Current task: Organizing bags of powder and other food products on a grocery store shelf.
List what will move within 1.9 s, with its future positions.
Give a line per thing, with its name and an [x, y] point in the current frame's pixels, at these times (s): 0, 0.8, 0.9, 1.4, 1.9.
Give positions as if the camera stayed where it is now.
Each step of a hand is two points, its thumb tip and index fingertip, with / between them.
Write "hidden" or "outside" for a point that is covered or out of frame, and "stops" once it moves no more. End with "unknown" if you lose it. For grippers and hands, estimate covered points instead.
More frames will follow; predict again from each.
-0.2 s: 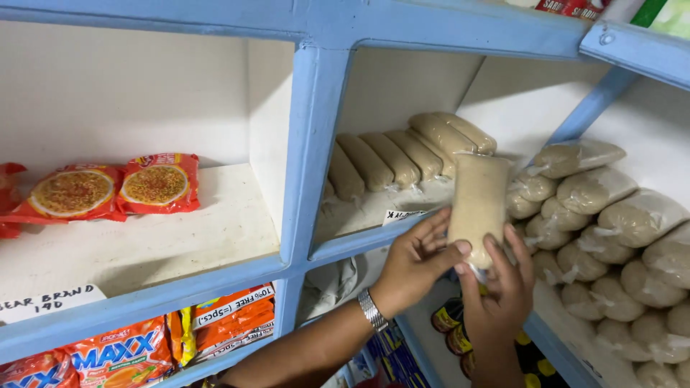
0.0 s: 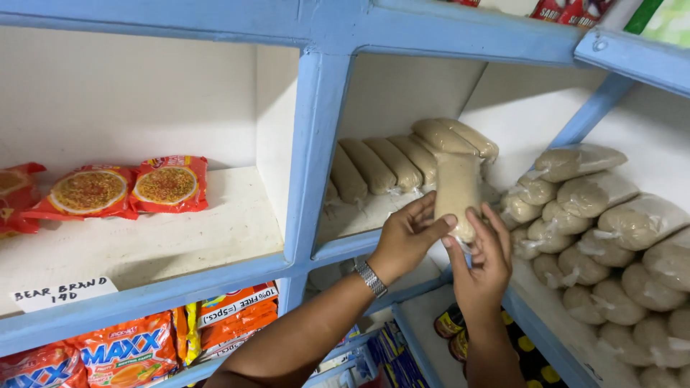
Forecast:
clear bag of beige powder: [457, 194] [431, 153] [433, 151] [432, 145] [428, 136]
left hand: [450, 222]/[437, 192] [441, 165]/[423, 168] [441, 164]/[420, 161] [448, 164]/[422, 164] [445, 155]/[424, 153]
right hand: [449, 240]/[471, 213] [434, 179]/[447, 154] [435, 177]/[451, 152] [441, 170]/[452, 150] [441, 162]/[452, 145]

